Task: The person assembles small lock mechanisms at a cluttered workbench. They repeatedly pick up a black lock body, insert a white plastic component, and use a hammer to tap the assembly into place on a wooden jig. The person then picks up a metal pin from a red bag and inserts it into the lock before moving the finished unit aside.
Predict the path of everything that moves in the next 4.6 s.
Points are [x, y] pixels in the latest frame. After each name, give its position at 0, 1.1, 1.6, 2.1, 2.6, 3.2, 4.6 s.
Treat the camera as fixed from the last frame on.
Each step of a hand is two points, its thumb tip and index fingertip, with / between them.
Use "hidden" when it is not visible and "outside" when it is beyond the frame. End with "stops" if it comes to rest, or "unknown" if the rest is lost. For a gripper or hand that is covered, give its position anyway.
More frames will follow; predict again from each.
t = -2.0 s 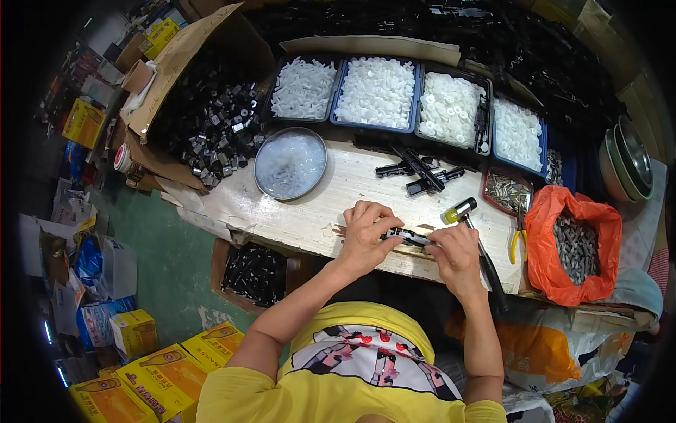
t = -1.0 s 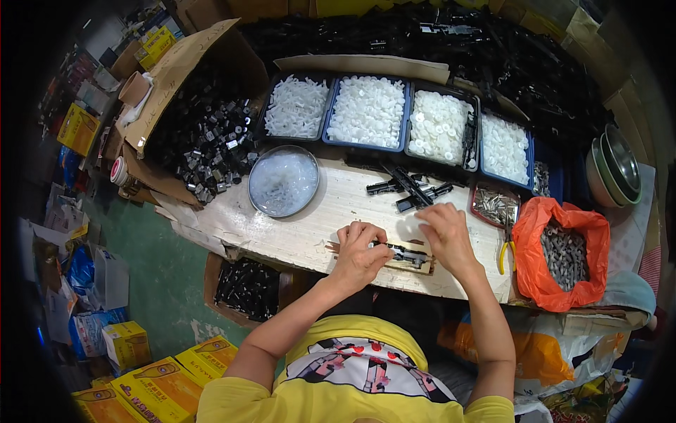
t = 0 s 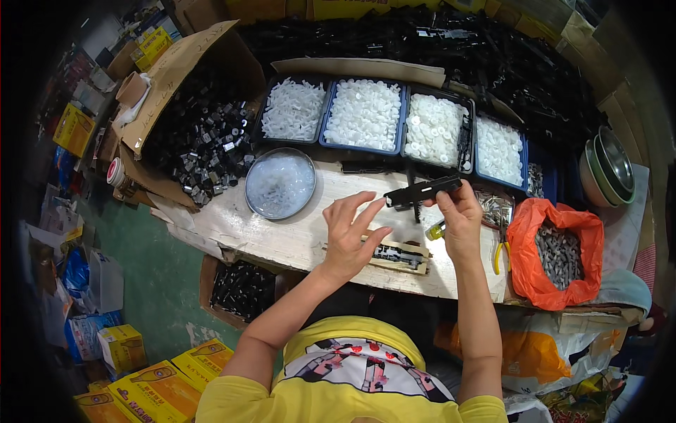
hammer with yellow plastic face: [449, 251] [449, 251] [461, 255] [451, 287] [435, 281] [407, 247] [464, 259]
yellow-handled pliers: [502, 245] [502, 245] [502, 245] [502, 245] [502, 245] [502, 245] [422, 269]
black lock body: [395, 254] [401, 258] [396, 257] [395, 257] [389, 256] [380, 252] [368, 253]
black lock cover: [423, 191] [399, 253] [393, 252] [393, 252] [387, 252] [380, 249] [369, 247]
wooden jig: [396, 260] [396, 260] [396, 260] [396, 260] [392, 262] [381, 255] [391, 255]
left hand: [386, 230]/[381, 201] [370, 264]/[383, 246] [356, 256]/[386, 253] [364, 259]/[388, 253] [356, 256]/[383, 243] [355, 262]/[345, 226] [375, 251]/[380, 239]
right hand: [439, 192]/[438, 184] [443, 252]/[443, 250] [461, 260]/[465, 249] [442, 284]/[445, 269] [433, 282]/[436, 269] [397, 250]/[401, 241] [416, 278]/[420, 272]

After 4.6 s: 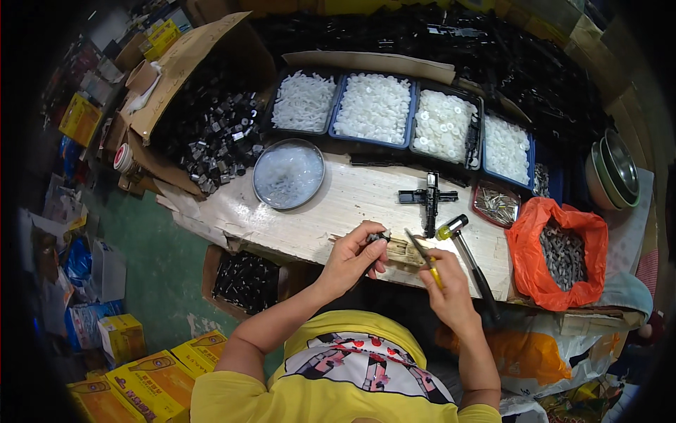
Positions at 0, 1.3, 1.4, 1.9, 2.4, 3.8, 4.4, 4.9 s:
yellow-handled pliers: [428, 262] [487, 239] [497, 239] [501, 243] stops
black lock body: [431, 204] [431, 204] [431, 204] [431, 204] [415, 219] [400, 247] [394, 246] [394, 246]
left hand: [381, 243]/[387, 232] [256, 268]/[257, 253] [264, 274]/[263, 266] [238, 218]/[237, 220] [237, 178]/[225, 172] [371, 236]/[367, 233] [364, 122]/[350, 116] [366, 120]/[364, 114]
right hand: [422, 272]/[426, 267] [483, 242]/[490, 239] [491, 242]/[500, 241] [452, 213]/[461, 205] [423, 233]/[416, 221] [430, 240]/[433, 225] [507, 223]/[511, 219] [493, 203]/[492, 201]

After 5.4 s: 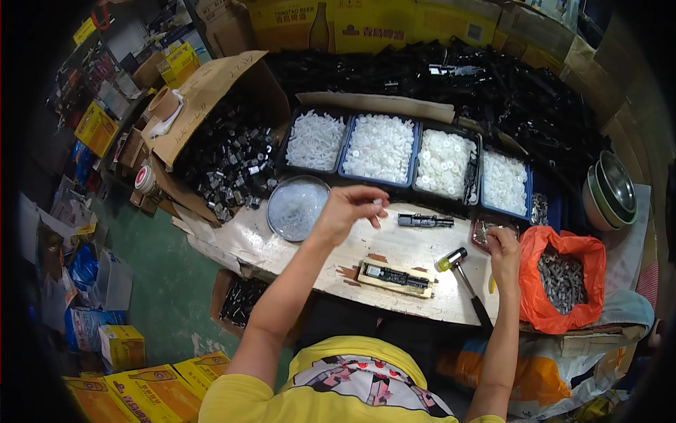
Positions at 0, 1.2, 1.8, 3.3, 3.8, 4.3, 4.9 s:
small white plastic gear: [378, 203] [394, 268] hidden hidden hidden hidden hidden
small white plastic gear: hidden hidden hidden [434, 175] [412, 269] [407, 280] [398, 277]
thin metal pin: hidden hidden hidden hidden [436, 264] [409, 275] hidden
left hand: [379, 209]/[384, 198] [390, 277]/[394, 263] [378, 269]/[383, 255] [435, 177]/[430, 175] [406, 267]/[408, 261] [399, 282]/[402, 278] [391, 275]/[396, 271]
right hand: [490, 239]/[490, 235] [404, 272]/[403, 265] [398, 273]/[398, 270] [493, 237]/[493, 233] [446, 258]/[446, 257] [410, 270]/[410, 272] [405, 279]/[404, 276]

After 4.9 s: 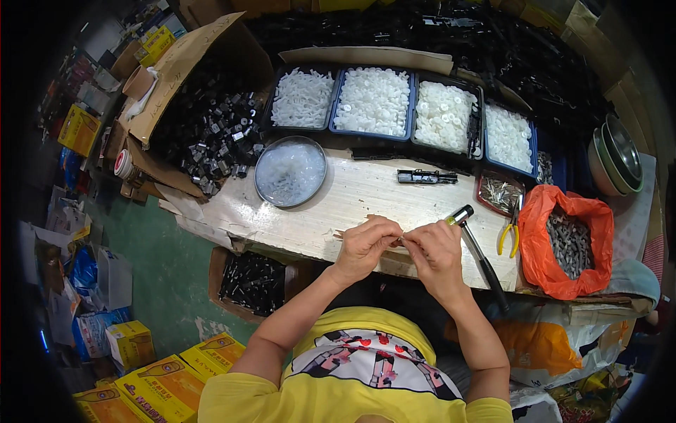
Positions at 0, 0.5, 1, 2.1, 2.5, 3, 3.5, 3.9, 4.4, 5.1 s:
black lock body: hidden [390, 236] [411, 241] [411, 241] [411, 241] [411, 241] [411, 241] [400, 239] [398, 238] [408, 241]
small white plastic gear: hidden hidden hidden [476, 182] [432, 222] [427, 225] [415, 226] hidden hidden hidden
thin metal pin: hidden hidden hidden [493, 200] [444, 216] [430, 221] [418, 228] hidden hidden hidden
left hand: [394, 237]/[399, 232] [388, 248]/[392, 230] [407, 236]/[409, 226] [471, 177]/[473, 174] [421, 221]/[431, 213] [415, 224]/[421, 219] [406, 227]/[409, 221] [392, 242]/[392, 237] [391, 246]/[392, 240] [398, 247]/[400, 238]
right hand: [409, 241]/[409, 237] [409, 245]/[404, 239] [468, 215]/[469, 210] [495, 199]/[494, 198] [449, 212]/[445, 211] [433, 217]/[427, 219] [419, 236]/[422, 229] [410, 244]/[411, 240] [409, 245]/[410, 245] [499, 225]/[501, 221]

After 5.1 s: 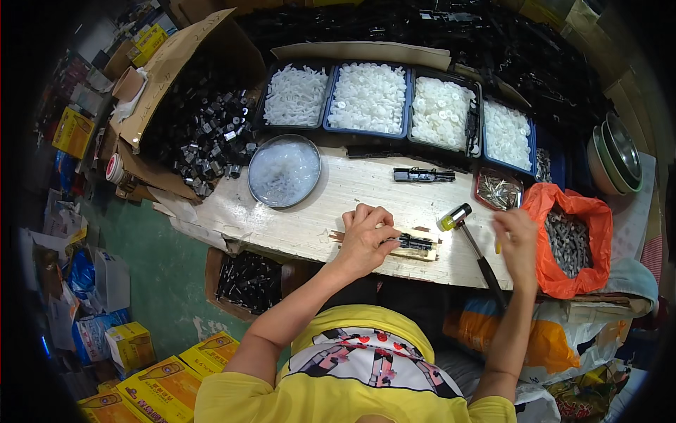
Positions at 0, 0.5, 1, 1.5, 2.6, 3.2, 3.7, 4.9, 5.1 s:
small grey metal piece: hidden hidden hidden hidden [559, 230] [516, 227] [394, 236] hidden hidden
left hand: [395, 246]/[396, 238] [378, 205]/[377, 192] [317, 88]/[311, 86] [323, 96]/[322, 91] [253, 190]/[255, 181] [258, 186]/[257, 180] [350, 215]/[354, 212] [395, 246]/[397, 229] [396, 246]/[398, 229]
right hand: [497, 224]/[499, 219] [550, 250]/[557, 243] [555, 252]/[558, 253] [555, 247]/[556, 248] [559, 234]/[556, 230] [516, 237]/[518, 226] [400, 240]/[397, 230] [436, 252]/[439, 240] [431, 250]/[432, 240]

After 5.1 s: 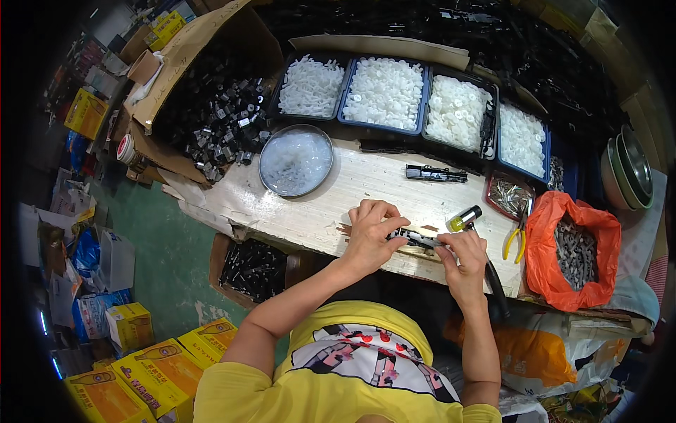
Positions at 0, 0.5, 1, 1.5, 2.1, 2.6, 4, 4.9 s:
hammer with yellow plastic face: [482, 252] [482, 252] [482, 252] [482, 252] [482, 252] [482, 252] [477, 270] [441, 242]
black lock cover: [487, 129] [487, 129] [487, 129] [487, 129] [493, 108] [437, 213] [407, 236] [402, 235]
left hand: [403, 243]/[407, 226] [403, 243]/[406, 231] [400, 244]/[401, 241] [400, 243]/[399, 241] [399, 244]/[401, 243] [373, 245]/[376, 226] [372, 241]/[404, 240] [377, 236]/[392, 202]
right hand: [439, 251]/[440, 240] [434, 250]/[434, 241] [440, 257]/[431, 248] [442, 255]/[430, 250] [489, 128]/[500, 116] [435, 226]/[444, 205] [469, 266]/[470, 255] [427, 232]/[437, 236]

